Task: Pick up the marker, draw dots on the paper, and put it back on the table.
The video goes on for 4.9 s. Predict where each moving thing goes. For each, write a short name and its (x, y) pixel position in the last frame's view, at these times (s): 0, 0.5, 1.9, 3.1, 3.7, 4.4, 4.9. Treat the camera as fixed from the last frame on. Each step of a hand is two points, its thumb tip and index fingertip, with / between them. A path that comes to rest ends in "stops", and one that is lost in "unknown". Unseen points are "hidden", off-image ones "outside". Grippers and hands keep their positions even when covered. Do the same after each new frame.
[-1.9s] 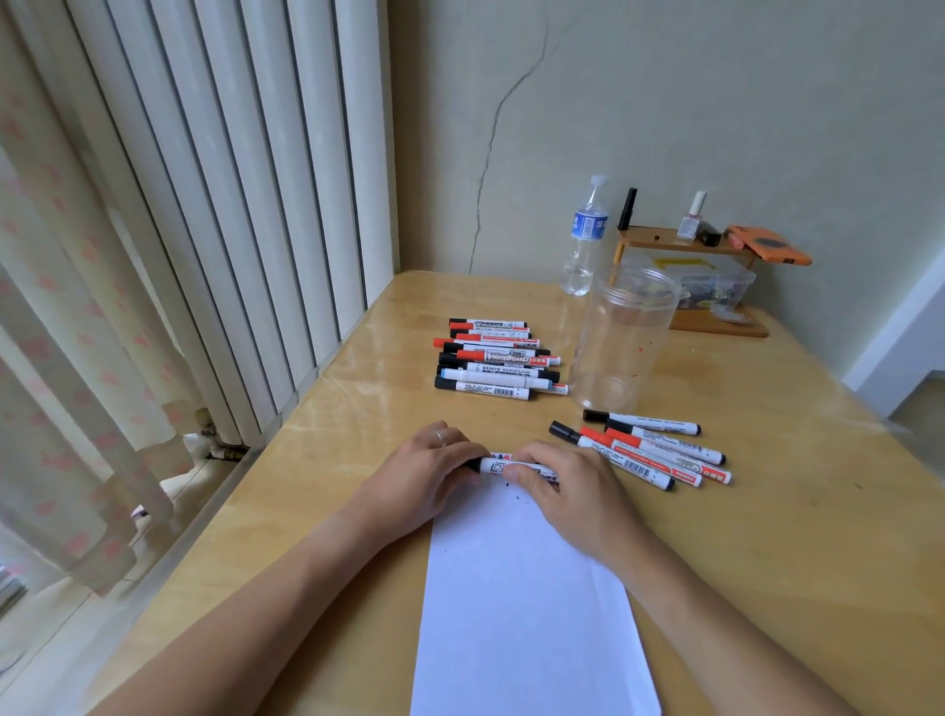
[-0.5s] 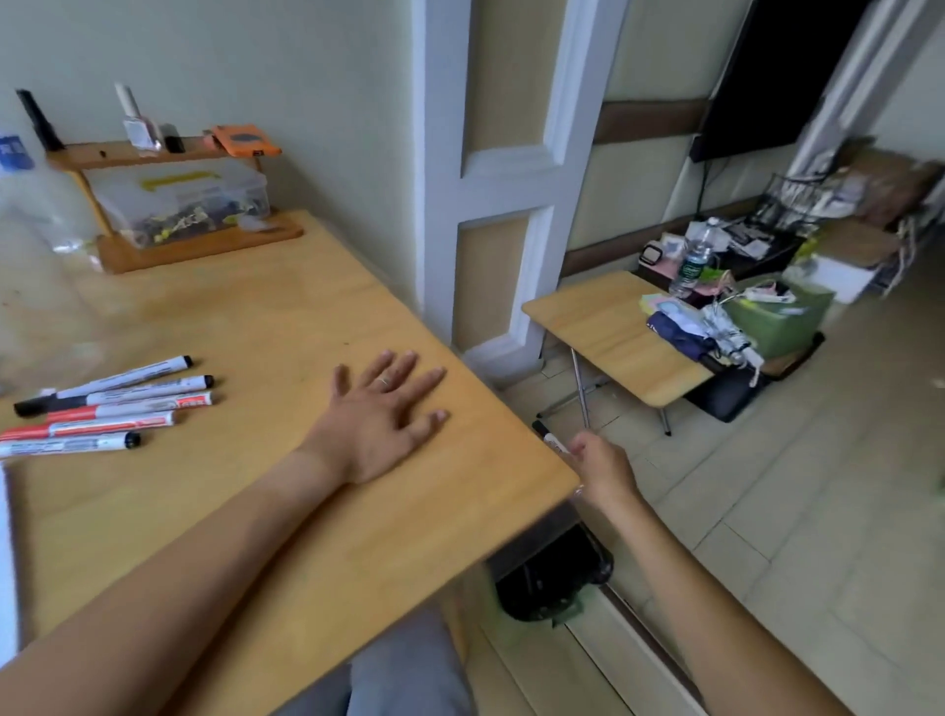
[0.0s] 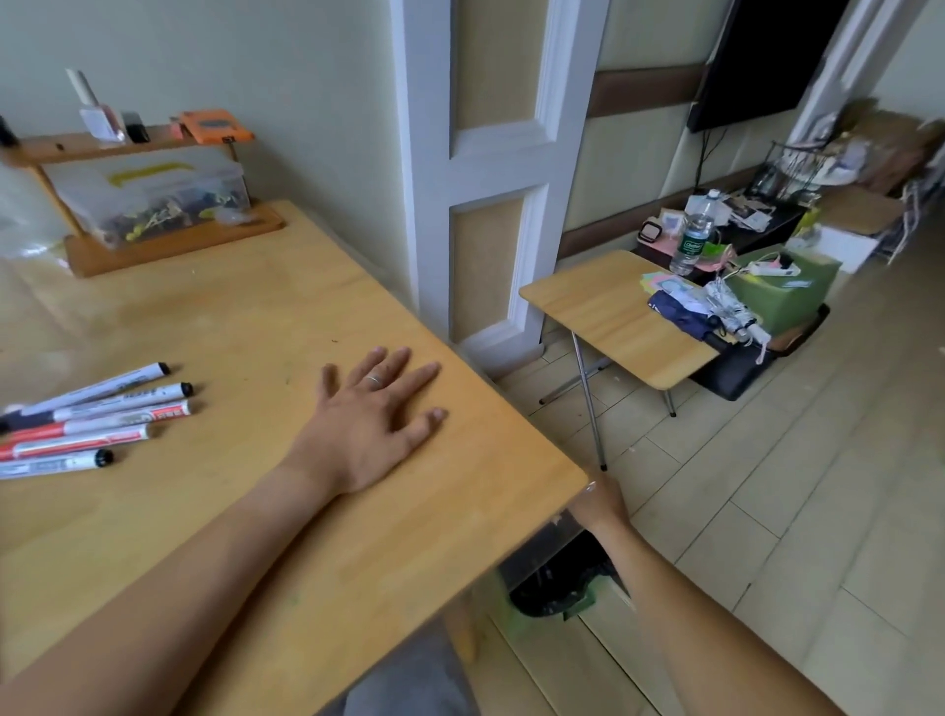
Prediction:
left hand: (438, 407)/(435, 360) (388, 401)/(399, 372) outside outside outside outside outside
right hand: (566, 491)/(566, 491) (468, 340)/(460, 346) outside outside outside outside outside

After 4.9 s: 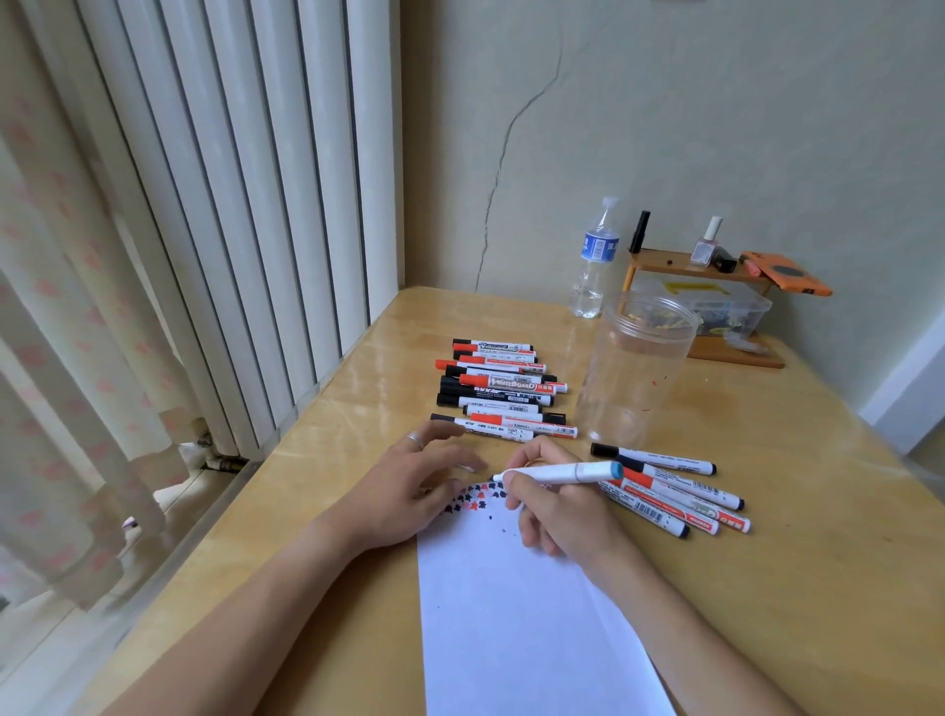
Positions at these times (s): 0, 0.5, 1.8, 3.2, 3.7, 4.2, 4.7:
white marker with teal end: (561, 474) (560, 467) (554, 472) (545, 468) (549, 482) stops
white marker cap: hidden (463, 461) (464, 461) (477, 473) (490, 484) stops
left hand: (455, 481)/(485, 466) (466, 483)/(489, 484) (461, 487)/(487, 488) (479, 473)/(486, 447) (485, 483)/(487, 483) (484, 491)/(487, 491) (484, 485)/(482, 492)
right hand: (508, 476)/(516, 478) (505, 474)/(528, 483) (502, 484)/(528, 489) (526, 456)/(525, 466) (521, 469)/(540, 484) (516, 475)/(533, 490) (515, 475)/(526, 491)

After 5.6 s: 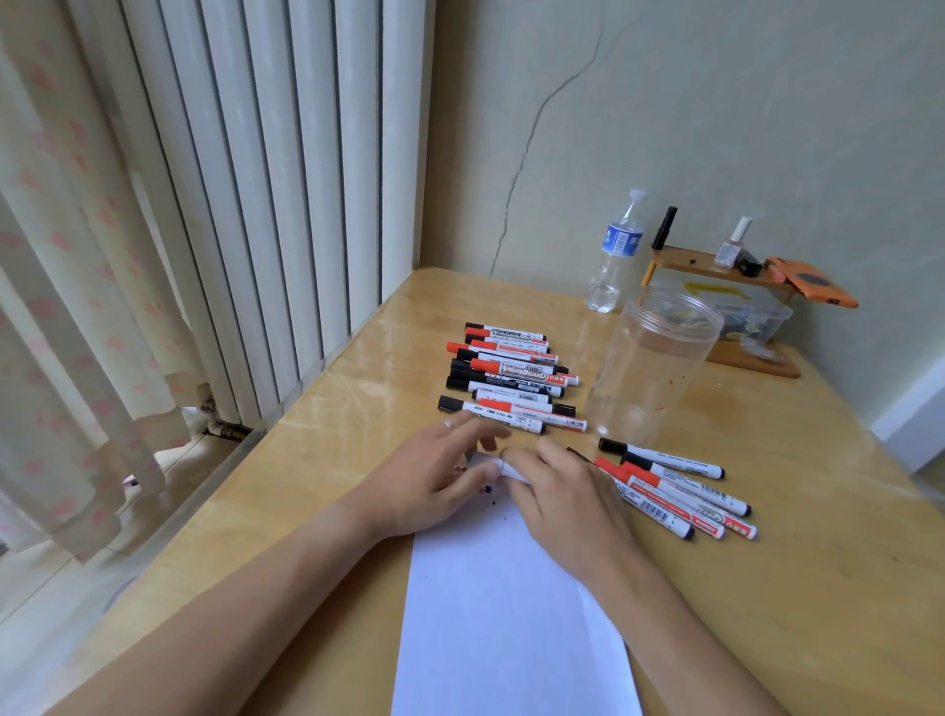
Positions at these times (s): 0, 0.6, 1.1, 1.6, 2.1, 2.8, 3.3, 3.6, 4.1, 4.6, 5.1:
white marker with teal end: (509, 469) (497, 479) (496, 481) (496, 478) (616, 533) (509, 424) (558, 453) (564, 480) (554, 476) stops
white marker cap: (481, 461) hidden hidden hidden hidden hidden (463, 445) stops
left hand: (495, 457)/(508, 434) (494, 453)/(476, 475) (494, 453)/(479, 473) (495, 451)/(477, 473) (493, 449)/(472, 469) (471, 448)/(470, 437) (476, 454)/(472, 438) (482, 461)/(473, 438) (492, 470)/(475, 440) (490, 471)/(474, 442) (456, 447)/(472, 440)
right hand: (510, 475)/(506, 467) (491, 475)/(511, 482) (488, 474)/(517, 492) (489, 468)/(511, 477) (483, 464)/(509, 477) (518, 458)/(503, 441) (513, 464)/(500, 446) (506, 472)/(511, 475) (502, 478)/(516, 497) (508, 479)/(519, 495) (513, 482)/(524, 498)

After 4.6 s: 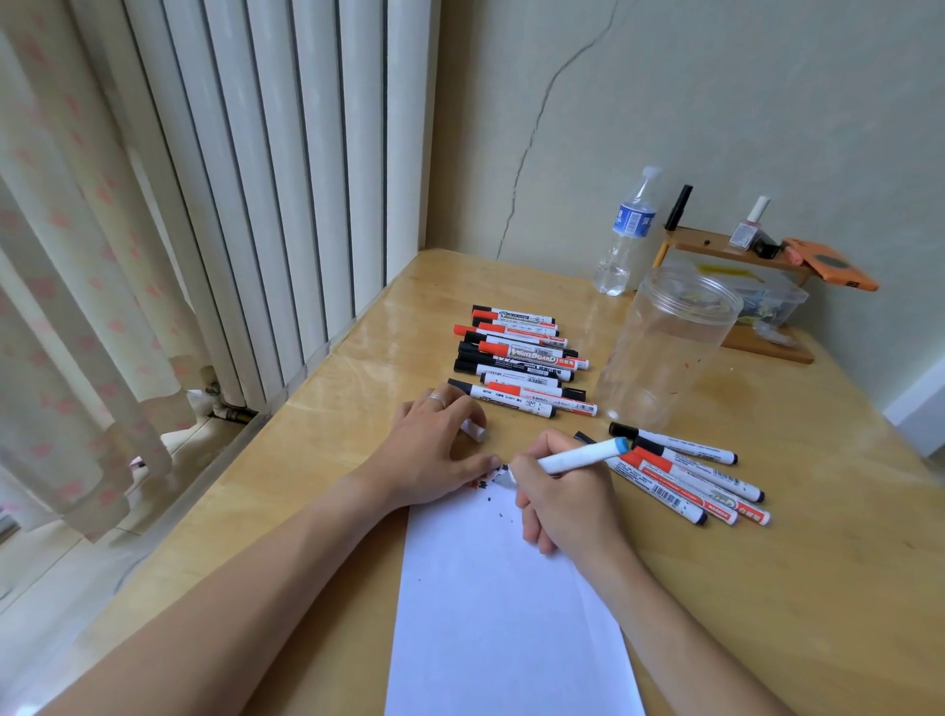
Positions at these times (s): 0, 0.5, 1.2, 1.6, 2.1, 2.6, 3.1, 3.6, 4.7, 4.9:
white marker with teal end: (570, 459) (571, 458) (559, 454) (539, 441) (533, 444) (534, 453) (531, 454) (549, 414) outside hidden
white marker cap: (472, 430) (472, 431) (490, 443) (477, 435) (489, 434) (493, 442) (491, 444) (505, 396) outside hidden
left hand: (499, 455)/(482, 426) (465, 431)/(480, 424) (503, 451)/(500, 441) (499, 442)/(495, 433) (503, 440)/(487, 441) (504, 447)/(482, 452) (506, 449)/(483, 454) (479, 393)/(491, 392) outside outside
right hand: (518, 463)/(529, 479) (523, 466)/(534, 482) (507, 444)/(528, 447) (569, 419)/(578, 416) (532, 450)/(534, 446) (535, 451)/(536, 457) (531, 454)/(537, 456) (577, 427)/(564, 404) outside outside

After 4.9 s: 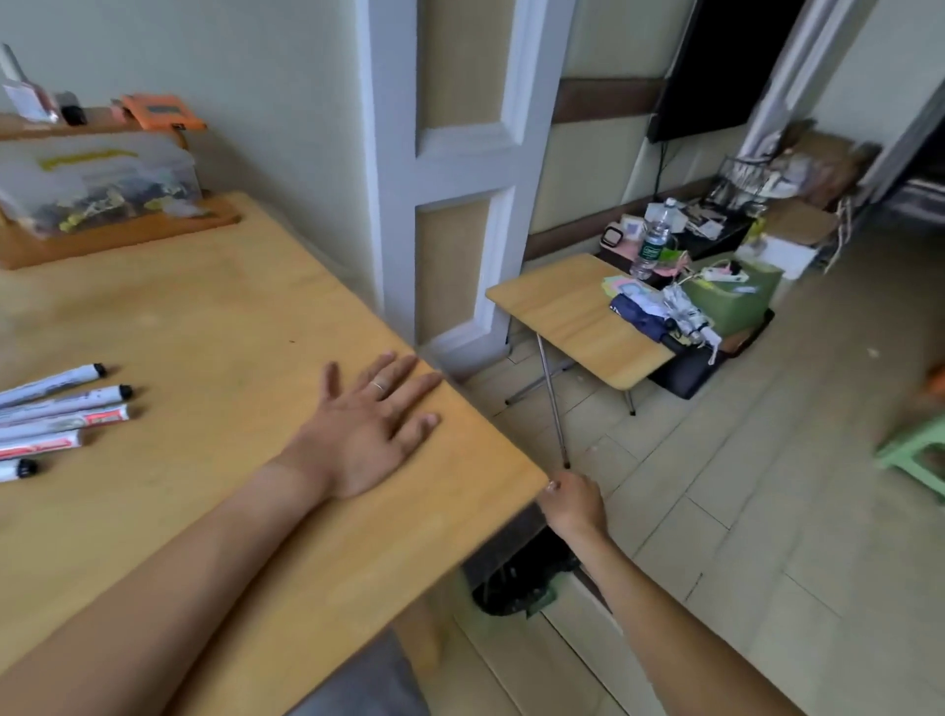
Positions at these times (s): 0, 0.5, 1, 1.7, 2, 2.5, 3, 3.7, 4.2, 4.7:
left hand: (430, 411)/(437, 368) (432, 409)/(436, 369) (342, 396)/(355, 382) outside outside outside outside outside outside outside
right hand: (550, 488)/(550, 497) (545, 492)/(546, 495) (415, 362)/(408, 370) outside outside outside outside outside outside outside

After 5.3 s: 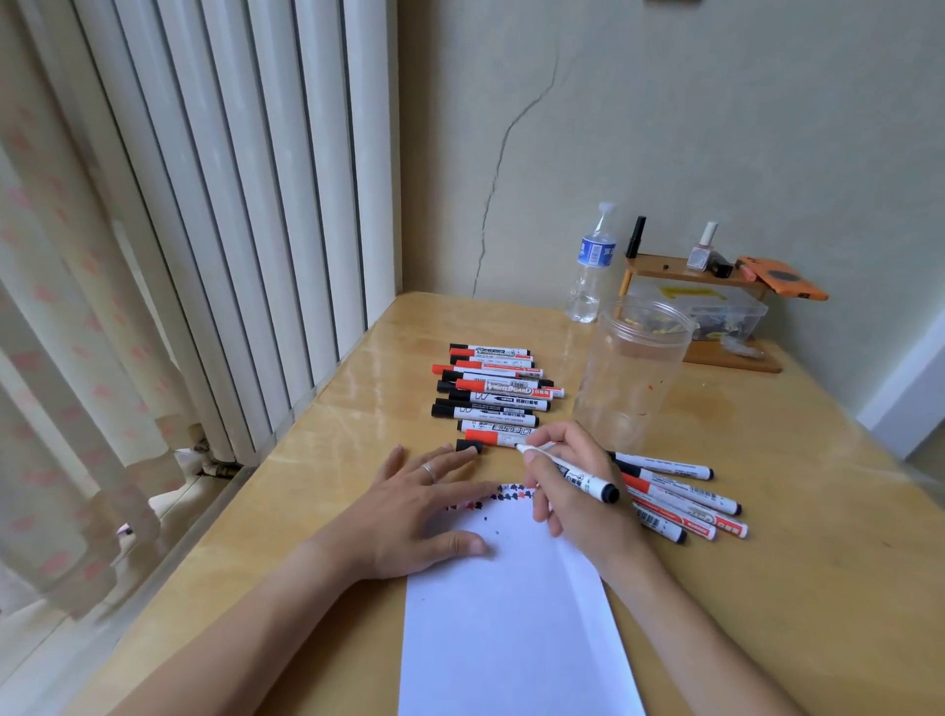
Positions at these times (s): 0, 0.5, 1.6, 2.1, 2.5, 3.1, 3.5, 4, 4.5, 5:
black-and-white whiteboard marker: (569, 472) (555, 471) (549, 481) (551, 481) (550, 480) (565, 476) (553, 478) (548, 481) (534, 478) (526, 498)
black marker cap: (468, 444) (468, 444) (468, 444) (468, 444) (468, 444) (468, 444) (467, 447) (471, 469) (473, 469) (479, 486)
left hand: (486, 536)/(498, 478) (463, 540)/(475, 470) (462, 539)/(480, 482) (461, 538)/(479, 483) (461, 539)/(479, 481) (449, 457)/(450, 442) (466, 443)/(468, 431) (459, 471)/(466, 463) (466, 469)/(486, 457) (477, 483)/(487, 484)
right hand: (529, 451)/(531, 444) (504, 476)/(519, 483) (504, 485)/(522, 497) (506, 486)/(523, 493) (506, 486)/(521, 494) (516, 480)/(530, 491) (509, 468)/(520, 471) (504, 473)/(508, 472) (530, 464)/(523, 469) (507, 506)/(518, 496)

